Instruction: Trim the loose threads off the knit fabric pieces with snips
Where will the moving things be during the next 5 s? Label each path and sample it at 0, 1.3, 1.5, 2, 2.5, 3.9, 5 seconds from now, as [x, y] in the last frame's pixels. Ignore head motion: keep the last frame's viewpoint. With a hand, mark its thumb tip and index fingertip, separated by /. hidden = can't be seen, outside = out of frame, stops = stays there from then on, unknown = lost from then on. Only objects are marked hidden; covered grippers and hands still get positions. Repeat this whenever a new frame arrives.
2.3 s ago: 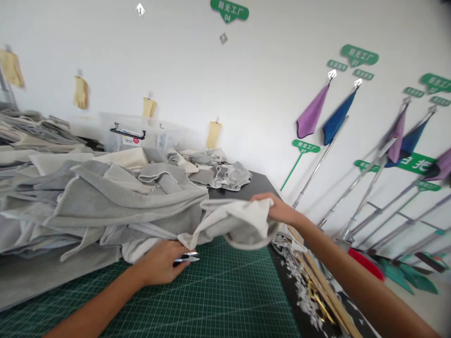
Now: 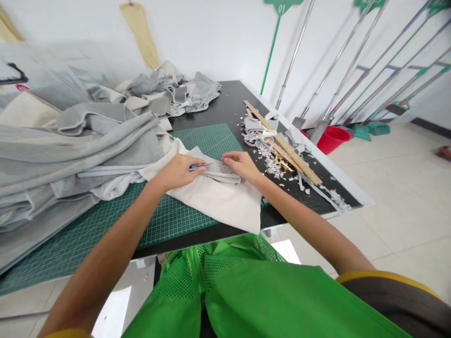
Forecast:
blue-handled thread snips: [198, 167] [201, 172] [200, 172] [199, 172] [199, 171] [197, 164] [214, 173]
left hand: [205, 169]/[208, 165] [205, 177]/[210, 172] [205, 177]/[210, 172] [203, 177]/[209, 171] [203, 176]/[208, 171] [202, 166]/[208, 162] [218, 177]/[222, 166]
right hand: [223, 160]/[220, 157] [220, 181]/[219, 175] [218, 181]/[218, 176] [219, 177]/[220, 182] [218, 174]/[222, 177] [274, 155]/[272, 153] [258, 177]/[257, 178]

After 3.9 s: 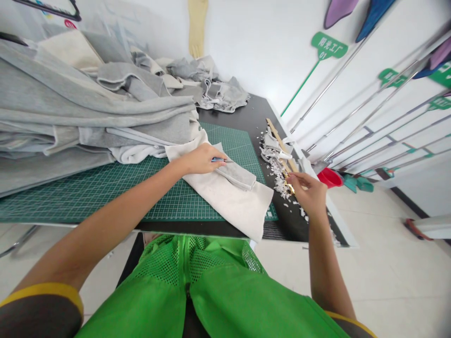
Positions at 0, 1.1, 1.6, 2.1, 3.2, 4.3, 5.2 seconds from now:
blue-handled thread snips: [219, 160] [233, 174] [228, 171] [226, 170] [229, 167] [228, 167] [226, 170]
left hand: [224, 164]/[230, 162] [238, 178]/[241, 170] [232, 176]/[231, 173] stops
right hand: [290, 177]/[288, 175] [270, 191]/[267, 191] stops

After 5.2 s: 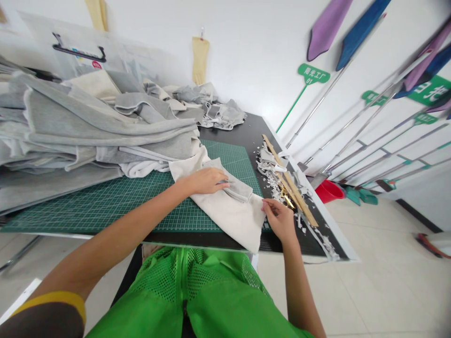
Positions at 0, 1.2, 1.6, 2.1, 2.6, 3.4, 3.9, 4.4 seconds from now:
blue-handled thread snips: [225, 182] [238, 190] [239, 192] [241, 193] [220, 172] [213, 167] [237, 182] [248, 193]
left hand: [228, 187]/[227, 183] [239, 194]/[238, 190] [239, 197]/[238, 193] [238, 197]/[237, 193] [222, 176]/[221, 172] [214, 170]/[213, 167] [235, 187]/[234, 184] [247, 198]/[247, 192]

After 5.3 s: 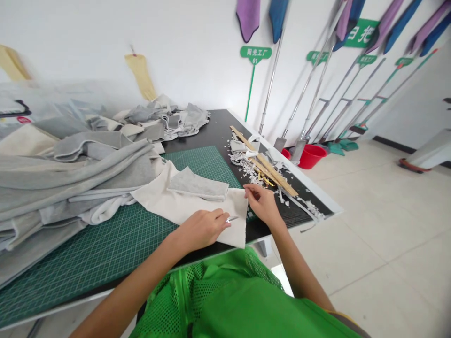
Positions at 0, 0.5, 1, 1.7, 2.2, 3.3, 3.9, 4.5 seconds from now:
blue-handled thread snips: [230, 220] [215, 221] [175, 209] [160, 204] [200, 221] [238, 244] [234, 245] [225, 240]
left hand: [229, 225]/[228, 222] [214, 228]/[216, 218] [177, 216]/[176, 205] [163, 212]/[162, 202] [201, 227]/[203, 216] [236, 246]/[241, 244] [233, 241]/[237, 242] [222, 235]/[226, 238]
right hand: [247, 190]/[241, 187] [248, 190]/[242, 186] [248, 190]/[242, 186] [247, 190]/[242, 187] [248, 189]/[243, 185] [252, 232]/[245, 238] [245, 217]/[246, 236] [241, 227]/[237, 227]

